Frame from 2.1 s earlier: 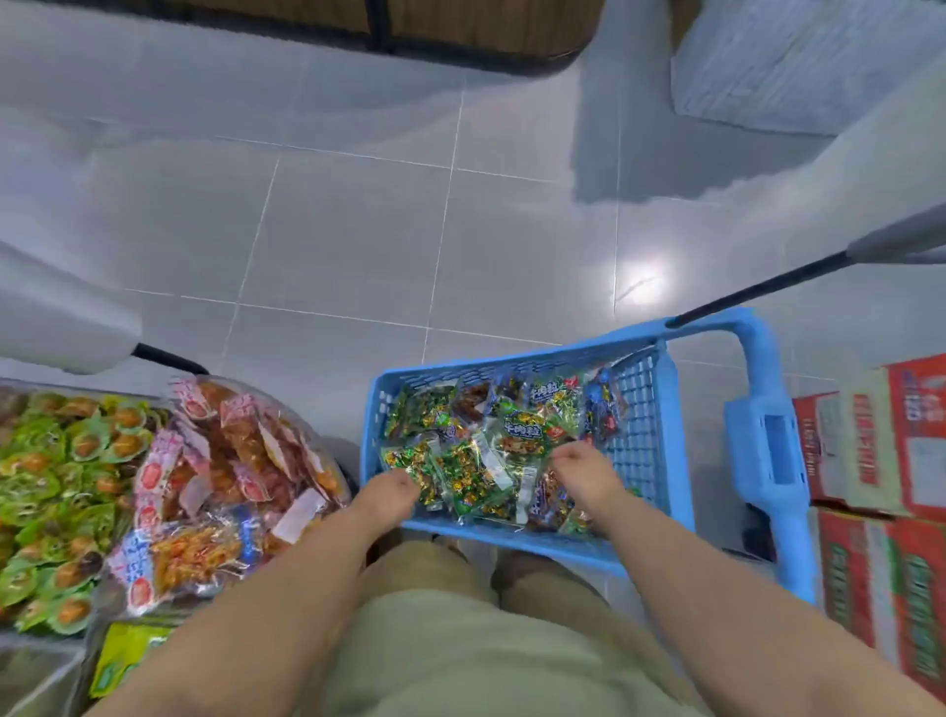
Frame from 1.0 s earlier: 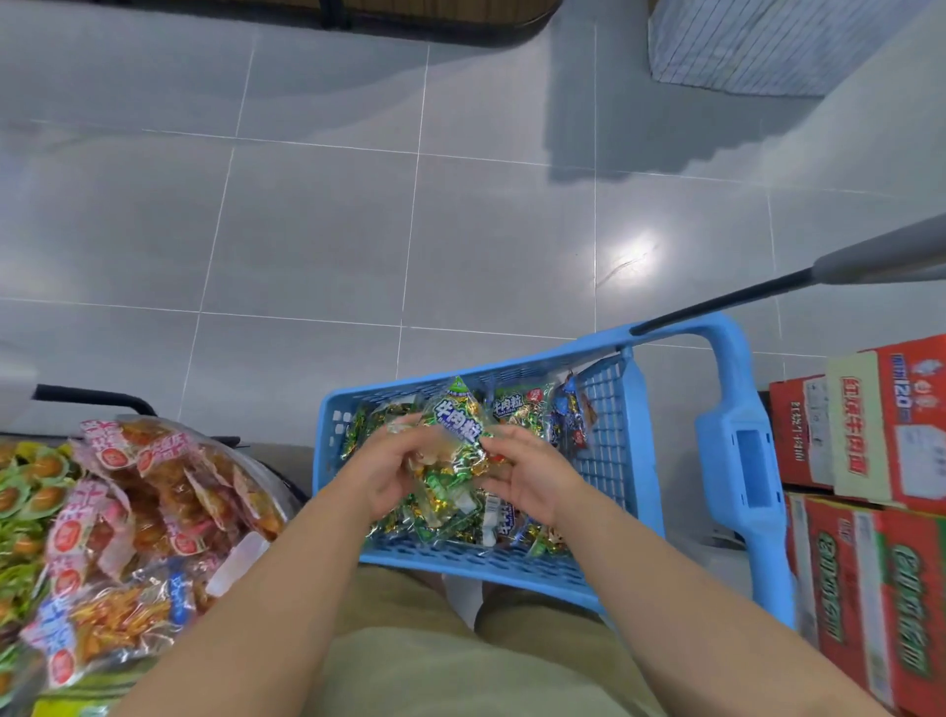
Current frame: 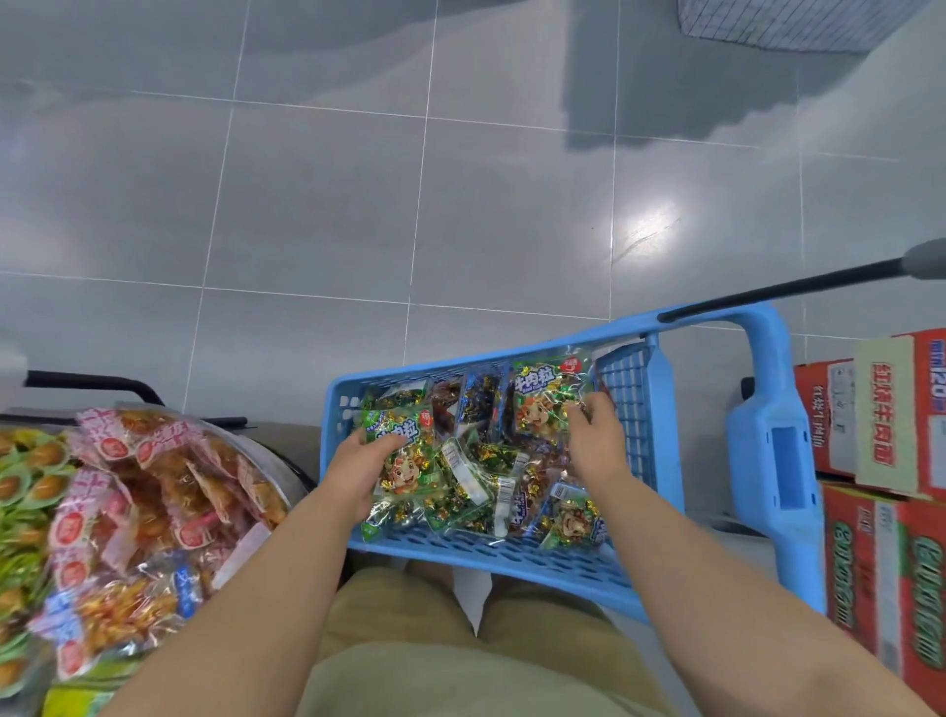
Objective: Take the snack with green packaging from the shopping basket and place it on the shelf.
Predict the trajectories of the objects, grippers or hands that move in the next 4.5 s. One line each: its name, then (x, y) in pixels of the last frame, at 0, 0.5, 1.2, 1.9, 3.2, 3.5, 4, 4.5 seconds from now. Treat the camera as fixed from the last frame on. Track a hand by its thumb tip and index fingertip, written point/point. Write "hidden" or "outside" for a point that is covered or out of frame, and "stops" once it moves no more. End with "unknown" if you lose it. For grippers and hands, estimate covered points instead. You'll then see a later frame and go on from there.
green snack packet: (548, 396) (446, 465) (431, 470) (279, 539) outside outside outside outside
green snack packet: (571, 520) (571, 520) (561, 517) (322, 628) outside outside outside outside
left hand: (408, 431)/(369, 422) (441, 438)/(405, 432) (420, 450)/(385, 437) (233, 560)/(181, 543) unknown
right hand: (571, 403)/(572, 403) (502, 468)/(496, 469) (547, 470)/(554, 453) (354, 515)/(388, 440) outside outside outside outside

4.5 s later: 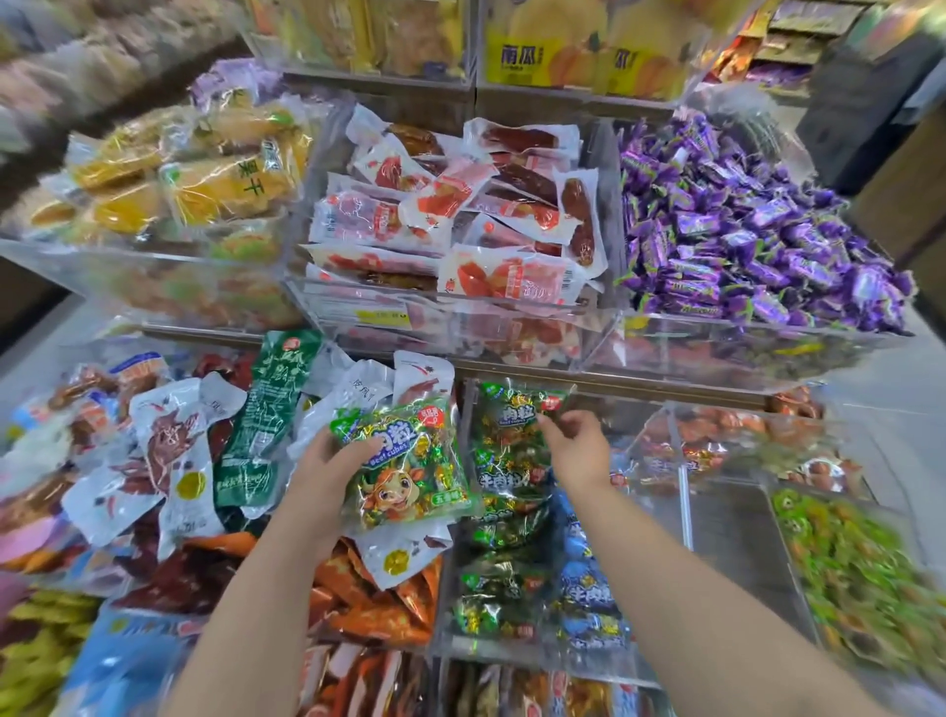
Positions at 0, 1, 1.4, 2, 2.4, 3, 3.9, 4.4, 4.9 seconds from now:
green snack packet: hidden (403, 466) (390, 472) (436, 473) (465, 475) (527, 454) (513, 450) (516, 444) (517, 443)
green snack packet: (404, 464) (560, 441) (516, 430) (522, 438) (529, 441) (524, 415) stops
left hand: (382, 440)/(375, 437) (378, 421)/(340, 410) (359, 429)/(320, 422) (410, 438)/(365, 422) (445, 448)/(400, 420) (467, 474)/(448, 458) (450, 487)/(443, 476) (456, 482)/(446, 465) (455, 484)/(446, 466)
right hand: (536, 414)/(559, 421) (567, 454)/(584, 448) (509, 450)/(540, 440) (511, 461)/(569, 426) (539, 427)/(568, 410) (533, 474)/(562, 440) (484, 478)/(577, 400) (485, 470)/(581, 404) (484, 459)/(589, 409)

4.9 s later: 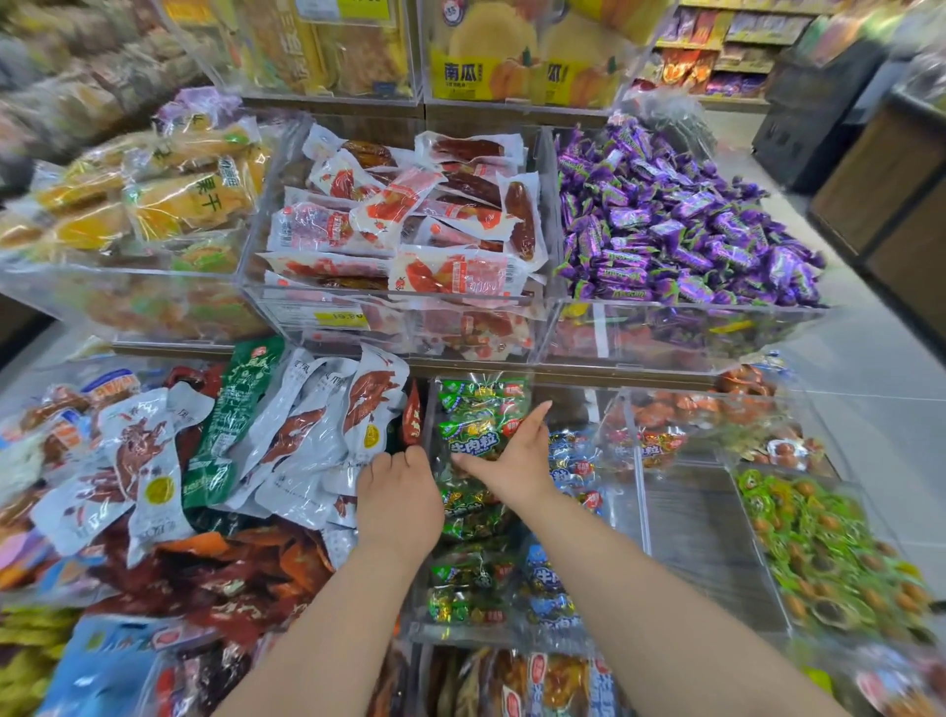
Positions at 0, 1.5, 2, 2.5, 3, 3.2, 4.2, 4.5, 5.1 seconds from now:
left hand: (422, 476)/(413, 460) outside outside outside outside outside outside outside outside

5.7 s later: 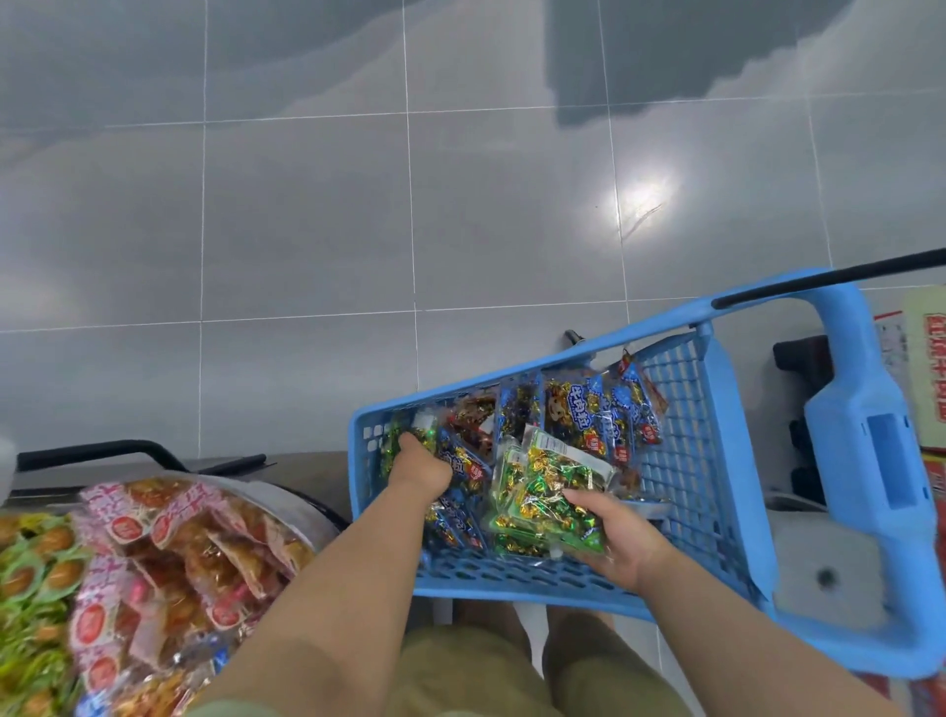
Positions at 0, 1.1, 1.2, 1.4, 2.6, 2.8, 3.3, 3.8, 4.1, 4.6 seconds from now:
green snack packet: (557, 491) outside outside outside outside outside outside outside outside outside
green snack packet: (417, 439) outside outside outside outside outside outside outside outside outside
left hand: (434, 472)/(402, 435) outside outside outside outside outside unknown
right hand: (555, 495)/(556, 493) outside/(552, 679) outside/(546, 693) outside outside outside outside outside outside outside

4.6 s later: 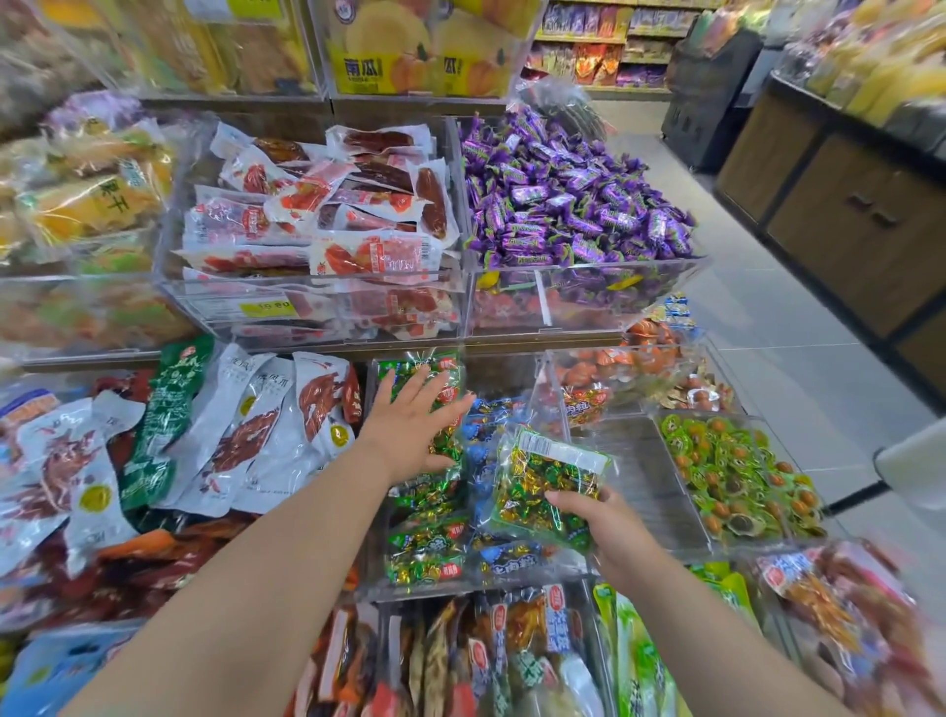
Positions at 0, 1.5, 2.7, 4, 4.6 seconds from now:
green snack packet: (547, 485) (536, 525) (533, 487) (525, 500) (437, 500)
green snack packet: hidden (486, 482) (440, 457) (440, 464) (419, 435)
left hand: (457, 454)/(471, 388) (434, 498)/(493, 490) (433, 467)/(422, 423) (468, 528)/(475, 419) (427, 507)/(407, 499)
right hand: (543, 496)/(577, 476) (515, 480)/(503, 482) (523, 485)/(571, 465) (540, 481)/(534, 481) (453, 510)/(446, 461)

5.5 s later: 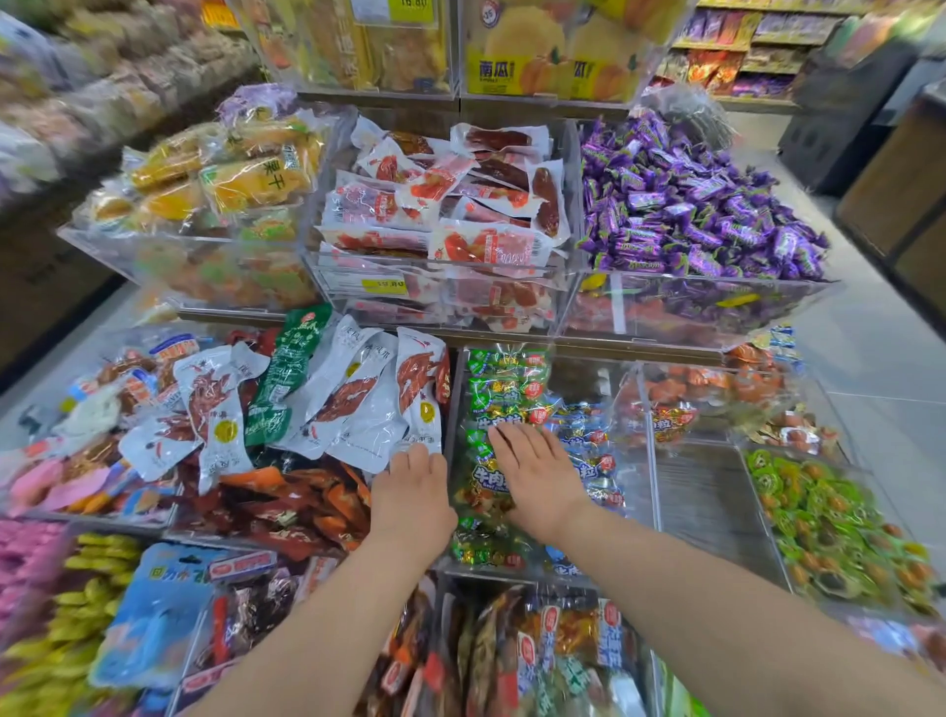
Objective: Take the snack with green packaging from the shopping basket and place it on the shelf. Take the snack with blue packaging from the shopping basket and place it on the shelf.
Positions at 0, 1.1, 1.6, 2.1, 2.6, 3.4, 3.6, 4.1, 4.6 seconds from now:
green snack packet: (491, 470) (494, 478) (502, 490) hidden hidden hidden hidden hidden hidden
left hand: (447, 498)/(431, 466) (454, 497)/(434, 463) (593, 627)/(573, 609) unknown
right hand: (499, 503)/(491, 422) (519, 500)/(499, 445) outside outside outside outside outside outside outside

